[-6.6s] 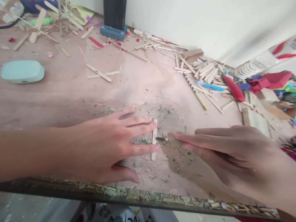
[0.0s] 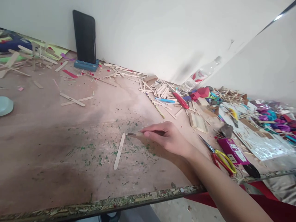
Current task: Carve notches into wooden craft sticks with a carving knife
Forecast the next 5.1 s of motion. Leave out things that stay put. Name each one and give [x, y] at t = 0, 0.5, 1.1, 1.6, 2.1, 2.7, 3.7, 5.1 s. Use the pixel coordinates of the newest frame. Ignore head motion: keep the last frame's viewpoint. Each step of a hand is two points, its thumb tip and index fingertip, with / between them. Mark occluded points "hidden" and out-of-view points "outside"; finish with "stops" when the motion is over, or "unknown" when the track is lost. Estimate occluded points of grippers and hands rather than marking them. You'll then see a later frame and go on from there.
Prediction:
wooden craft stick with pencil marks: [120, 151] [120, 151] [119, 152] [118, 143] [118, 142] [118, 143] [117, 145] [114, 141]
carving knife with pale handle: [145, 134] [144, 134] [140, 136] [136, 138] [135, 137] [132, 138] [136, 136] [127, 137]

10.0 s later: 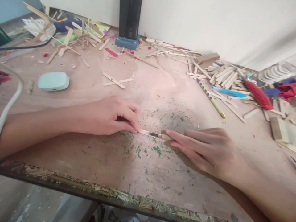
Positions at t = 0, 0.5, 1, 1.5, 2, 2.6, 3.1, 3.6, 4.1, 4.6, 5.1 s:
wooden craft stick with pencil marks: [152, 134] [151, 135] [150, 135] [151, 134] [151, 134] [153, 135] [152, 136] [152, 136] [153, 136] [151, 137] [151, 145]
carving knife with pale handle: [170, 138] [170, 137] [169, 138] [169, 139] [170, 138] [172, 135] [168, 138] [168, 137] [170, 135] [176, 130] hidden
left hand: [137, 127]/[136, 137] [136, 128]/[137, 137] [136, 127]/[136, 137] [136, 127]/[135, 137] [135, 128]/[135, 138] [136, 126]/[135, 137] [137, 125]/[137, 137] [136, 126]/[136, 137] [136, 126]/[136, 137] [136, 127]/[136, 140] [142, 146]/[144, 146]
right hand: [173, 142]/[164, 133] [174, 141]/[164, 132] [172, 141]/[162, 133] [171, 142]/[163, 135] [173, 141]/[164, 134] [176, 137]/[167, 131] [173, 140]/[164, 133] [171, 139]/[161, 132] [173, 137]/[164, 130] [180, 131]/[171, 125] unknown

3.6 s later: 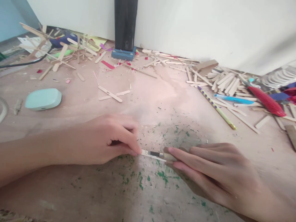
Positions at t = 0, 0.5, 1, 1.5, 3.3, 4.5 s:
wooden craft stick with pencil marks: [154, 156] [155, 156] [152, 159] [154, 172] stops
carving knife with pale handle: [173, 158] [174, 155] [181, 149] hidden hidden hidden
left hand: [135, 145]/[135, 159] [134, 144]/[136, 159] [135, 147]/[136, 162] [142, 174]/[145, 172] [153, 201]/[161, 151] [156, 201]/[162, 152]
right hand: [176, 160]/[164, 151] [178, 158]/[167, 148] [186, 150]/[174, 143] unknown

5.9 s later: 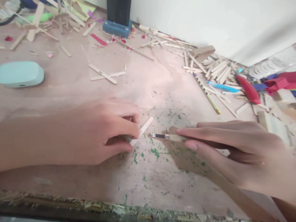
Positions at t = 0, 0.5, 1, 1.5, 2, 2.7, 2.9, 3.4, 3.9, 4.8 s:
wooden craft stick with pencil marks: [141, 131] [150, 138] stops
carving knife with pale handle: [180, 138] [175, 140] [173, 139] [170, 138] [170, 139] [169, 141] stops
left hand: [137, 138]/[128, 145] [135, 125]/[130, 144] [127, 124]/[124, 144] [126, 125]/[126, 143] [127, 125]/[125, 143] [125, 125]/[119, 142] [125, 125]/[124, 143] [125, 124]/[126, 142] [127, 123]/[128, 142] [126, 125]/[129, 143]
right hand: [185, 136]/[173, 136] [180, 138]/[169, 138] [179, 138]/[165, 136] [174, 139]/[160, 137] [181, 140]/[164, 135] [179, 144]/[166, 138] [179, 146]/[164, 140] [176, 145]/[165, 141] [181, 152]/[164, 142] [177, 147]/[164, 141]

